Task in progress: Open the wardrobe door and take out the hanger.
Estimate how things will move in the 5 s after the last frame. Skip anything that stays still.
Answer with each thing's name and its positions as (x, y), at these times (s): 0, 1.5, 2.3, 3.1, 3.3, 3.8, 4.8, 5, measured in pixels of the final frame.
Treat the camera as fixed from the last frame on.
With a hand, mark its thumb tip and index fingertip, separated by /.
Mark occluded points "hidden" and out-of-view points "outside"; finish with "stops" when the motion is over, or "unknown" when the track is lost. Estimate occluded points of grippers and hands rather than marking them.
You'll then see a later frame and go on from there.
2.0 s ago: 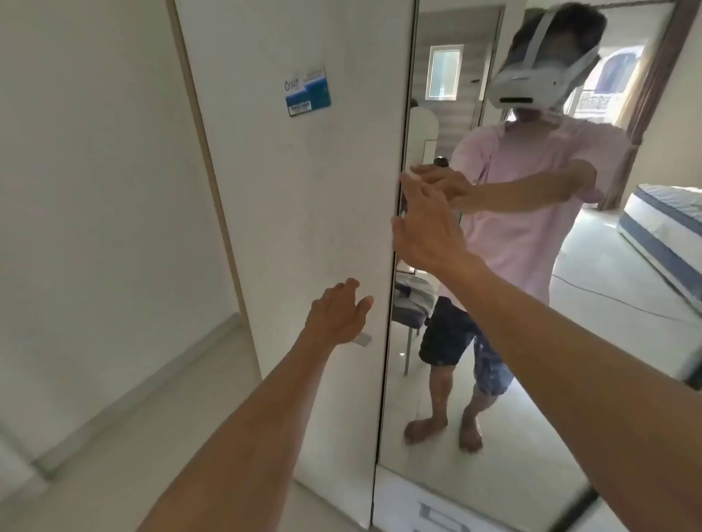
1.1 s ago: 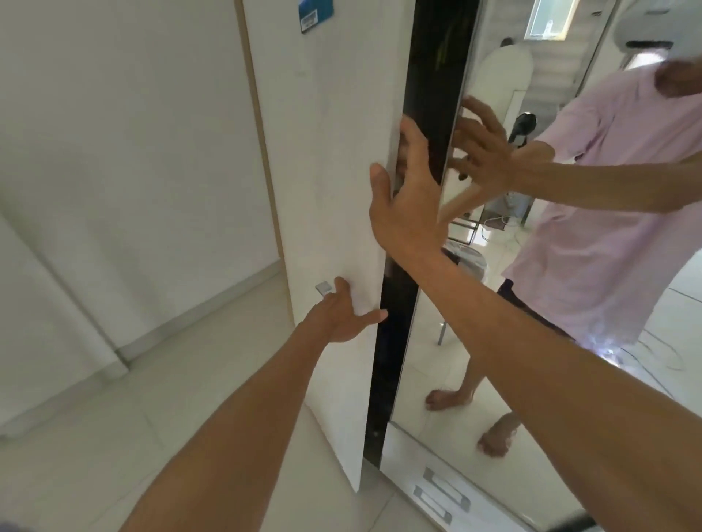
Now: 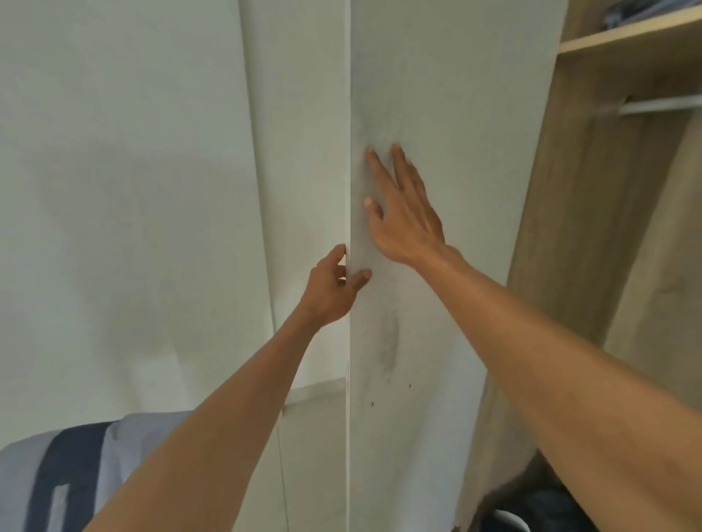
white wardrobe door: (439, 263) (509, 112) stops
left hand: (368, 272)/(360, 258) outside outside unknown
right hand: (374, 198)/(376, 148) outside outside unknown

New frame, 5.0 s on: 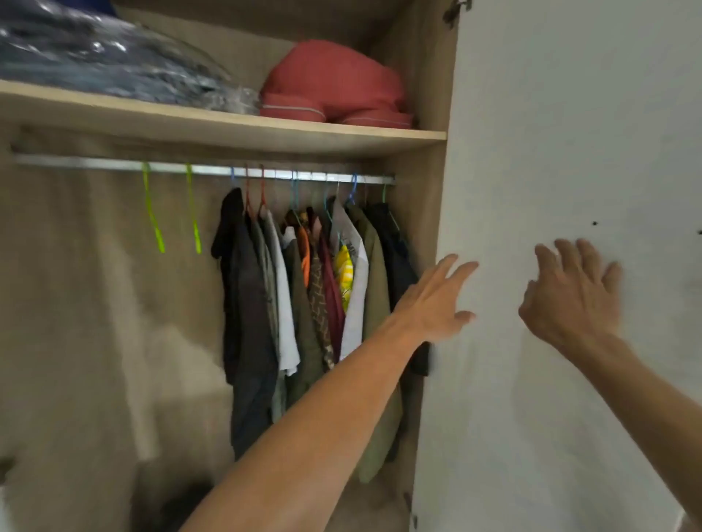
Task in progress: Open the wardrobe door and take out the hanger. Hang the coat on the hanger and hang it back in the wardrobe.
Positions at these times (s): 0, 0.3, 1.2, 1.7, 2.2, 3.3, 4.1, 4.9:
green plastic hanger: (193, 217) (193, 217) (193, 217) (186, 227) (186, 220) (197, 355) hidden hidden
left hand: (472, 313)/(473, 259) (349, 327)/(345, 287) (91, 178)/(85, 155) (110, 160)/(106, 148) (112, 161)/(108, 149) (126, 333)/(115, 327) unknown
right hand: (538, 288)/(547, 250) (404, 312)/(406, 293) (157, 195)/(168, 191) (173, 206)/(180, 199) (177, 198)/(176, 194) (181, 326)/(173, 324) unknown

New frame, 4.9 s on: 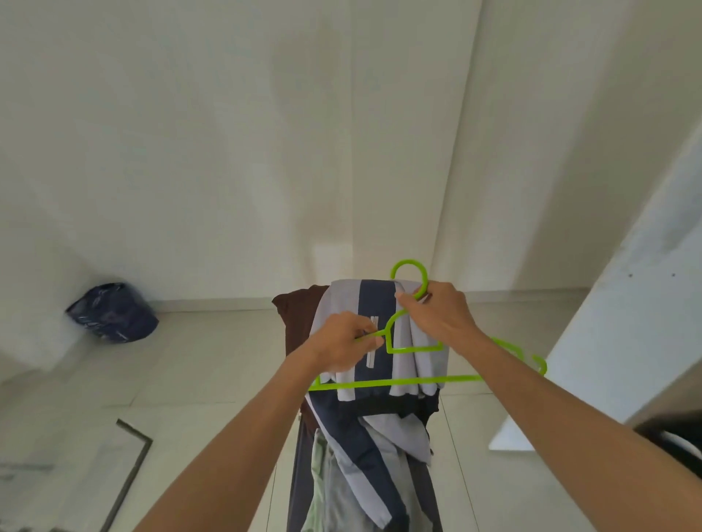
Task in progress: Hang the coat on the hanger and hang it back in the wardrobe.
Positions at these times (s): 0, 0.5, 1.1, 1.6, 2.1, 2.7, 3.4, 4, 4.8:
green plastic hanger: (417, 351) (406, 301) (403, 304) (392, 295) (443, 364) (557, 369) (432, 313) (456, 294) (316, 311)
grey and navy jacket: (373, 378) (371, 373) (372, 383) (372, 337) (356, 358) (388, 348) (369, 371) (355, 357) (280, 378)
left hand: (380, 335)/(374, 344) (361, 263)/(355, 268) (349, 278)/(344, 274) (369, 242)/(384, 235) (278, 275)/(289, 232) (283, 177)/(264, 244) (392, 244)/(373, 246) (239, 166)/(255, 191) (169, 267)/(177, 265)
right hand: (399, 290)/(412, 310) (395, 262)/(404, 266) (396, 270)/(400, 267) (386, 234)/(383, 250) (375, 208)/(376, 216) (497, 218)/(509, 235) (446, 198)/(442, 202) (462, 162)/(457, 175) (305, 277)/(320, 264)

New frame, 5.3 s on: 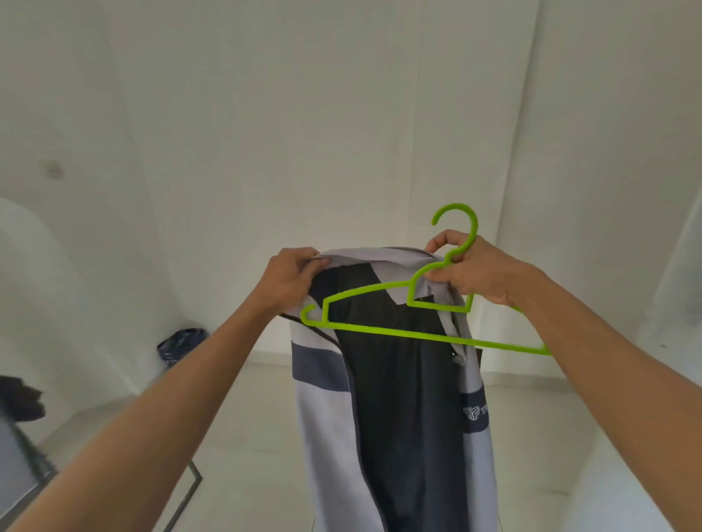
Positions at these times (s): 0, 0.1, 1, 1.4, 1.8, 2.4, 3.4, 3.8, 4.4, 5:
green plastic hanger: (437, 307) (442, 306) (391, 288) (393, 271) (380, 261) (373, 269) (372, 257) (360, 246) (362, 257) (384, 244)
grey and navy jacket: (395, 395) (392, 394) (354, 380) (352, 369) (355, 368) (337, 370) (358, 354) (367, 352) (357, 355) (378, 354)
left hand: (325, 258)/(316, 277) (332, 250)/(316, 267) (364, 250)/(340, 273) (326, 207)/(322, 229) (353, 217)/(316, 253) (345, 220)/(317, 248) (346, 222)/(334, 240) (333, 211)/(326, 234) (350, 232)/(337, 223) (319, 211)/(331, 228)
right hand: (428, 278)/(427, 259) (436, 276)/(436, 258) (391, 256)/(399, 243) (389, 235)/(397, 214) (403, 235)/(393, 242) (451, 297)/(444, 289) (378, 231)/(391, 229) (404, 171)/(408, 168) (371, 151)/(367, 178) (389, 134)/(384, 159)

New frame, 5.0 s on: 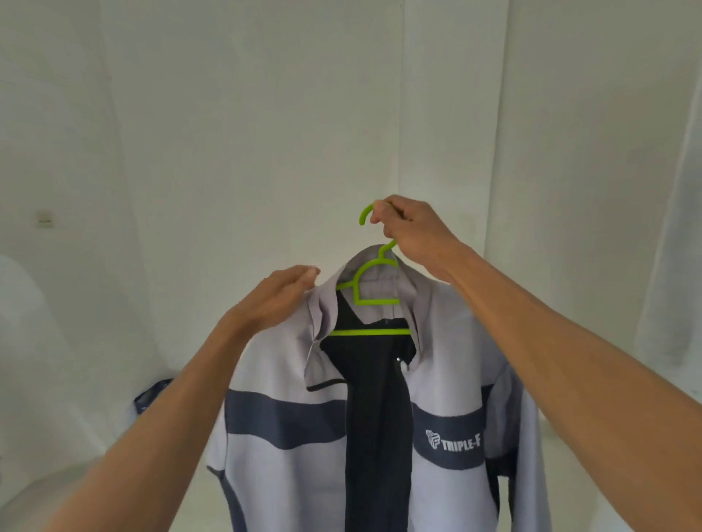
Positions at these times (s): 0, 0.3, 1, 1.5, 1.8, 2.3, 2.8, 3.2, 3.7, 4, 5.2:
green plastic hanger: (375, 299) (389, 308) (392, 299) (373, 299) (363, 301) (317, 309) (335, 301) (386, 288) (527, 320) (692, 343) outside
grey and navy jacket: (373, 411) (380, 410) (371, 411) (368, 414) (364, 413) (320, 412) (322, 412) (374, 412) (478, 453) (631, 482) outside
left hand: (313, 268)/(324, 283) (314, 286)/(305, 315) (286, 306)/(268, 314) (301, 286)/(309, 279) (327, 282)/(317, 299) (288, 292)/(278, 304) (306, 277)/(303, 292) (339, 270)/(330, 288) (474, 298)/(463, 307) (617, 312)/(611, 316) outside
right hand: (377, 200)/(373, 222) (387, 214)/(388, 236) (388, 207)/(389, 225) (369, 201)/(368, 224) (375, 220)/(377, 212) (483, 342)/(458, 323) (398, 300)/(413, 314) (448, 289)/(465, 302) (608, 329)/(641, 352) outside outside

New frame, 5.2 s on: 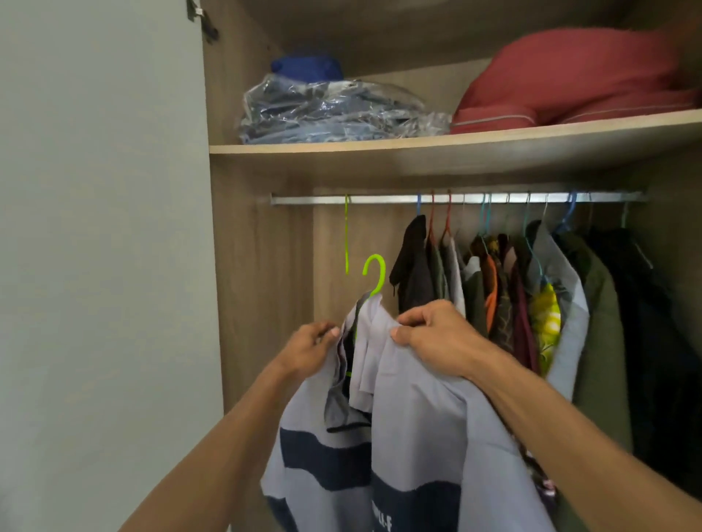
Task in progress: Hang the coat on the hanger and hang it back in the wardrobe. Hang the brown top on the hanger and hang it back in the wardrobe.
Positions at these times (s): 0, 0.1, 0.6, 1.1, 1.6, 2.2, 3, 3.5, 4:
green plastic hanger: (370, 302) (373, 291) (373, 211) (377, 203) (381, 210) (379, 206) (379, 206) (379, 206) hidden
green plastic hanger: (347, 239) (347, 239) (347, 239) (333, 242) (324, 251) (321, 244) (349, 227) (350, 234) (303, 333)
grey and navy jacket: (395, 433) (382, 403) (353, 294) (358, 280) (367, 289) (362, 306) stops
left hand: (339, 333)/(341, 339) (334, 315)/(334, 317) (323, 214)/(320, 194) (332, 198)/(332, 187) (330, 198)/(332, 188) (320, 189)/(319, 175) (319, 196)/(318, 186) (319, 210)/(321, 225) (253, 298)/(205, 334)
right hand: (392, 333)/(397, 344) (387, 320)/(395, 331) (374, 221)/(376, 234) (376, 222)/(379, 225) (379, 237)/(385, 234) (326, 248)/(332, 242) (359, 225)/(362, 227) (371, 225)/(369, 227) (326, 308)/(321, 307)

